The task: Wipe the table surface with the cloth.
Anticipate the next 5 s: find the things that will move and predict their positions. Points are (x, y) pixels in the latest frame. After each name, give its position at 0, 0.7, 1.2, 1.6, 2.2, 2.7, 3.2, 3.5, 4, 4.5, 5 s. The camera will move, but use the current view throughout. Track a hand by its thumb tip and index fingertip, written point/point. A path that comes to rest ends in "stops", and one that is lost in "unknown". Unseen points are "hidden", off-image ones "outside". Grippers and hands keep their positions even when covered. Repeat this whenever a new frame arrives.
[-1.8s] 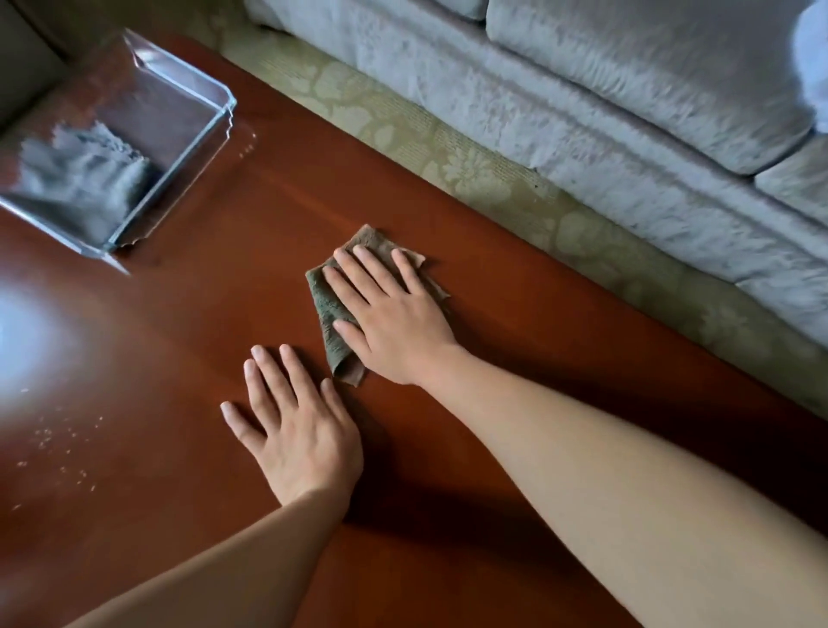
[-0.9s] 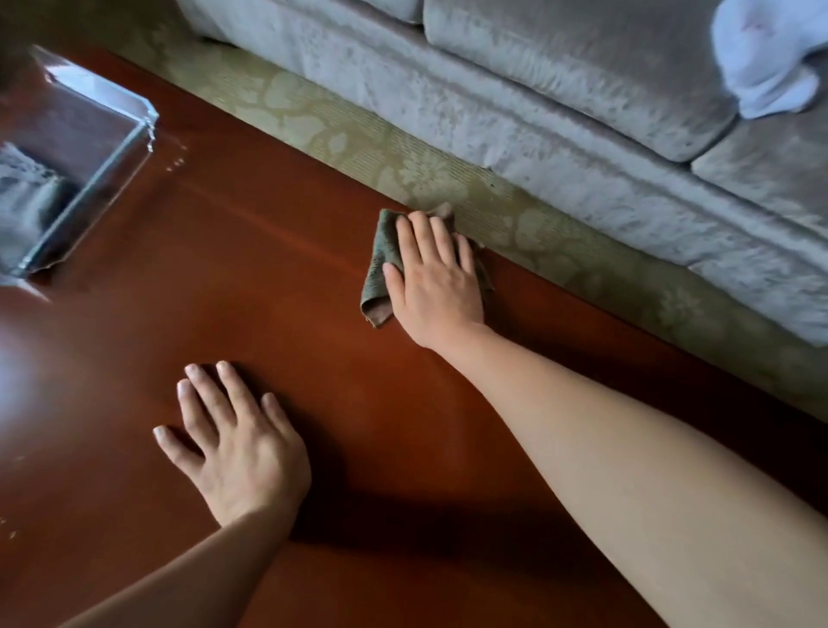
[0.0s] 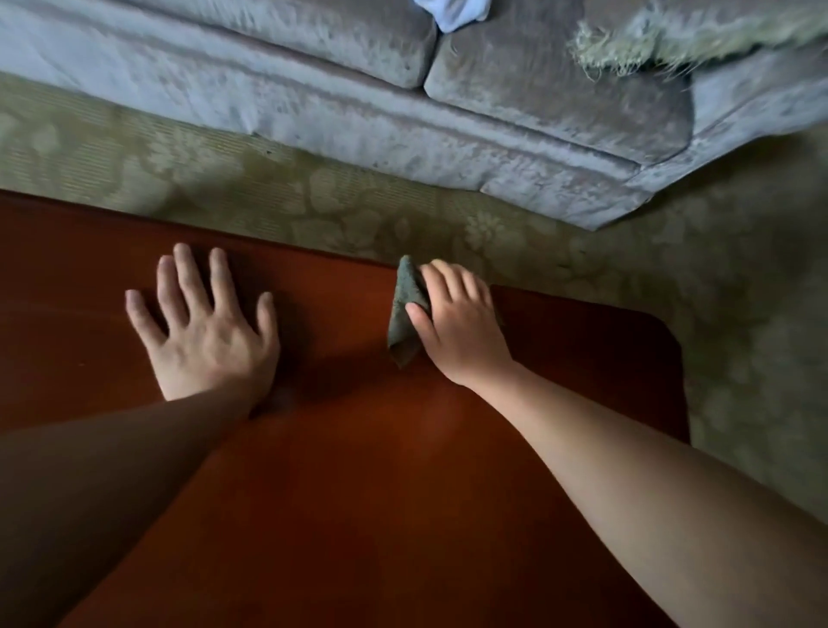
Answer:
green-brown cloth: (424, 308) (497, 320) (626, 337) (574, 334) (559, 392) (213, 507) (227, 363) (121, 366) outside outside outside
left hand: (261, 296)/(204, 256) (470, 326)/(445, 284) (497, 329)/(474, 293) (477, 326)/(477, 303) (257, 518)/(266, 479) outside outside outside outside outside unknown
right hand: (413, 301)/(429, 269) (485, 312)/(501, 284) (624, 322)/(637, 310) (558, 328)/(579, 303) (544, 398)/(555, 351) (158, 550)/(183, 465) (177, 381)/(222, 313) (68, 387)/(98, 312) outside outside outside

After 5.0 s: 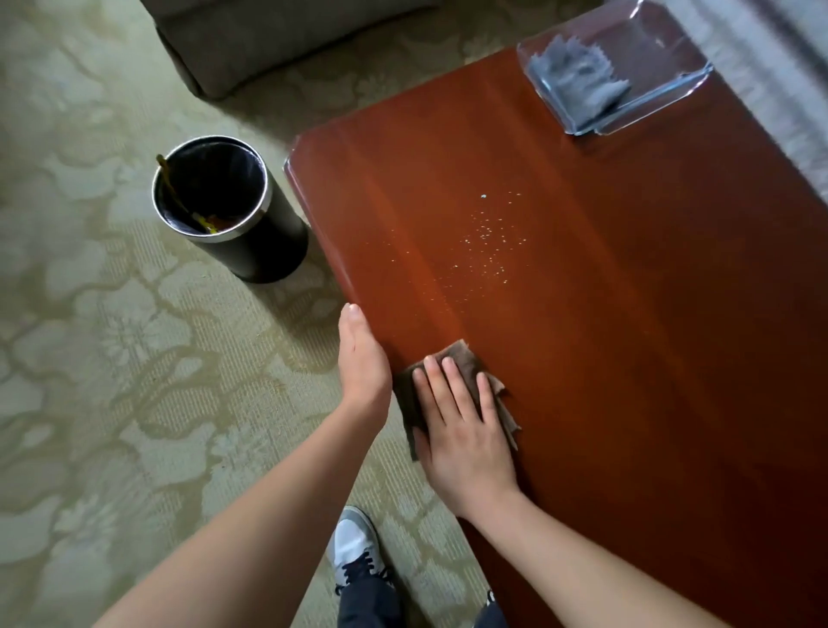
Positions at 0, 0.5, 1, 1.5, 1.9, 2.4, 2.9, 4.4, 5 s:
green-brown cloth: (453, 399) (419, 338) (564, 263) (509, 245) (582, 213) (349, 252) (378, 290) (335, 129) (342, 138)
left hand: (351, 302)/(361, 299) (337, 268)/(342, 272) (355, 261)/(322, 270) (307, 244)/(325, 266) (311, 243)/(327, 266) (257, 217)/(318, 237) (243, 179)/(305, 203) (242, 175)/(291, 196) (284, 141)/(293, 172)
right hand: (420, 426)/(428, 368) (384, 358)/(406, 303) (536, 261)/(574, 238) (474, 257)/(496, 217) (560, 213)/(593, 189) (318, 282)/(325, 234) (362, 320)/(367, 271) (310, 124)/(325, 128) (317, 144)/(322, 126)

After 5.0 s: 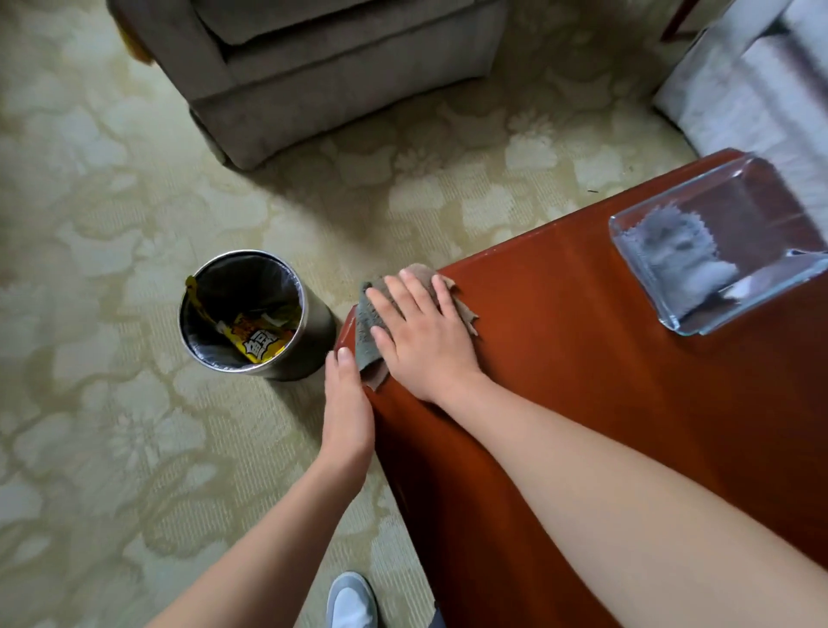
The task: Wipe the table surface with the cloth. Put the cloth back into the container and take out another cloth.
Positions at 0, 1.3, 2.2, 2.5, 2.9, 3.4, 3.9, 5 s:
green-brown cloth: (410, 324) (546, 267) (591, 385) (620, 390) (620, 390) (620, 390) (620, 390) outside
gray cloth with zigzag edges: (677, 260) (677, 260) (677, 260) (677, 260) (677, 260) (815, 434) outside outside
clear plastic container: (717, 245) (717, 245) (717, 245) (717, 245) (716, 240) outside outside outside
left hand: (347, 338)/(347, 339) (448, 276)/(423, 256) (454, 276)/(436, 260) (554, 286)/(557, 259) (635, 250)/(617, 226) (765, 417)/(734, 382) (751, 398)/(716, 376) (669, 406)/(670, 363)
right hand: (380, 327)/(382, 290) (518, 272)/(523, 231) (557, 373)/(600, 356) (707, 365)/(722, 361) (715, 320)/(726, 323) outside outside outside

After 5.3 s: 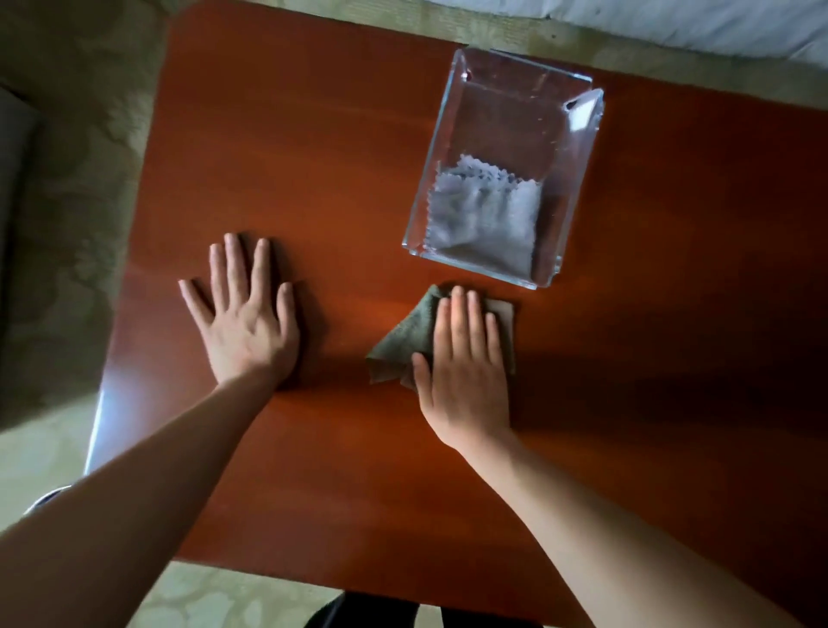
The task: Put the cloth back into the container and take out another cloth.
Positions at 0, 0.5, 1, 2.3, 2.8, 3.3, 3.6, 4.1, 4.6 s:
green-brown cloth: (444, 341) (403, 347) (128, 371) (197, 11) (171, 31) (135, 138) (121, 289) (113, 422) (137, 149)
left hand: (281, 286)/(255, 245) (144, 249)/(126, 225) (63, 239)/(145, 257) (126, 113)/(171, 156) (116, 120)/(167, 165) (97, 280)/(133, 276) (80, 369)/(134, 360) (32, 373)/(97, 355) (88, 314)/(141, 316)
right hand: (423, 351)/(454, 299) (390, 366)/(417, 310) (109, 401)/(123, 336) (211, 23)/outside (178, 29)/(174, 10) (141, 164)/(141, 140) (123, 319)/(119, 288) (112, 453)/(101, 419) (145, 156)/(151, 114)

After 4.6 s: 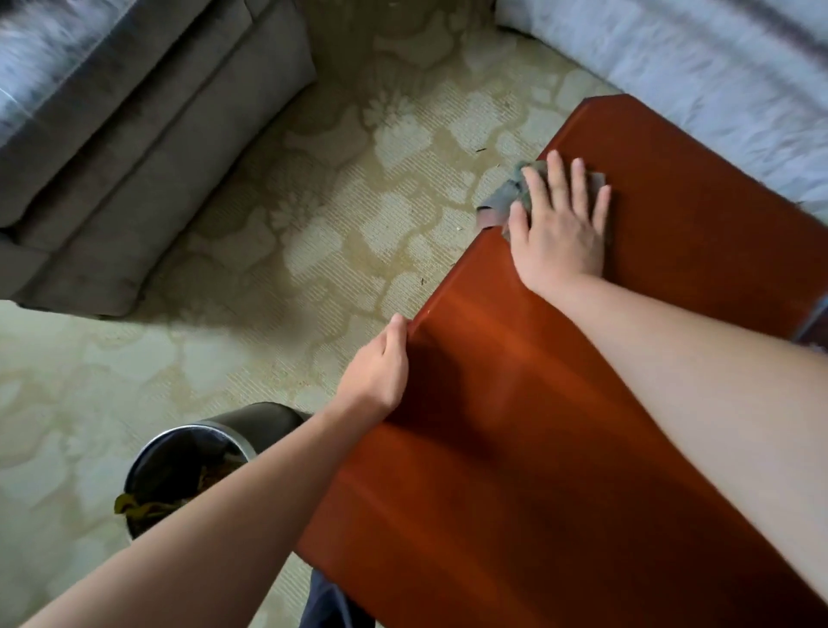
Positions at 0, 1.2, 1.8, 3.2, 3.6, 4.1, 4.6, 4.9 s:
green-brown cloth: (541, 203) (668, 197) (555, 365) (614, 453) outside outside stops
gray cloth with zigzag edges: (792, 406) (792, 406) (792, 406) (792, 406) (792, 406) (792, 406) (796, 410) (778, 378)
left hand: (400, 316)/(409, 326) (558, 197)/(538, 156) (504, 269)/(493, 225) (617, 435)/(613, 434) outside outside (814, 407)/(802, 375) (800, 364)/(810, 344)
right hand: (521, 203)/(534, 167) (663, 185)/(695, 152) (535, 361)/(568, 321) (666, 483)/(671, 488) outside outside outside outside

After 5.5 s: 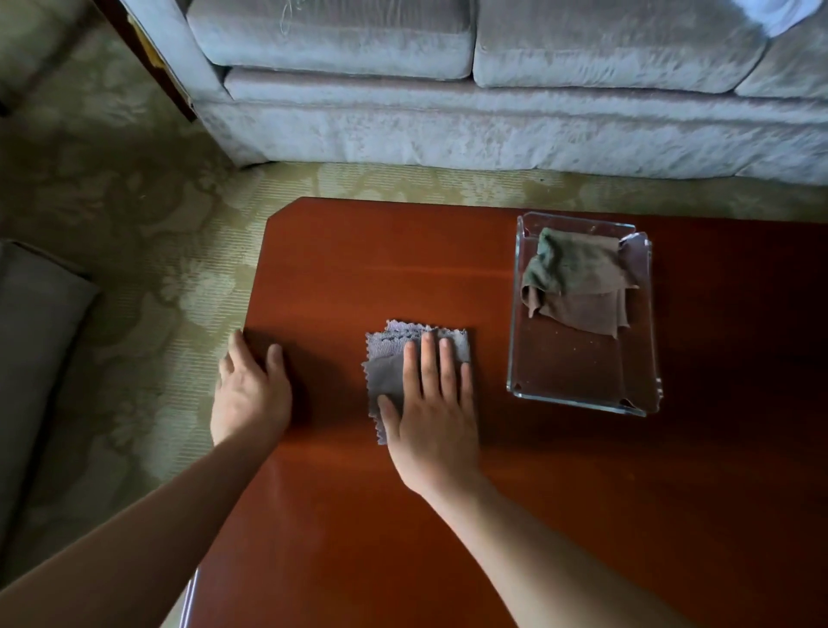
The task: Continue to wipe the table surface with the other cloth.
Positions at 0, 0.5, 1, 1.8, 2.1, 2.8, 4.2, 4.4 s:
gray cloth with zigzag edges: (417, 379) (439, 247) (330, 230) (347, 290) (473, 352) (350, 391) outside outside
left hand: (275, 346)/(238, 333) (247, 298)/(253, 329) (249, 299)/(256, 324) (224, 321)/(247, 337) (221, 442)/(230, 463) (207, 454)/(222, 448) (222, 490)/(222, 491) (219, 527)/(215, 510)
right hand: (384, 392)/(420, 342) (406, 252)/(443, 221) (300, 245)/(317, 208) (322, 305)/(332, 262) (438, 364)/(474, 324) (316, 413)/(338, 361) outside outside

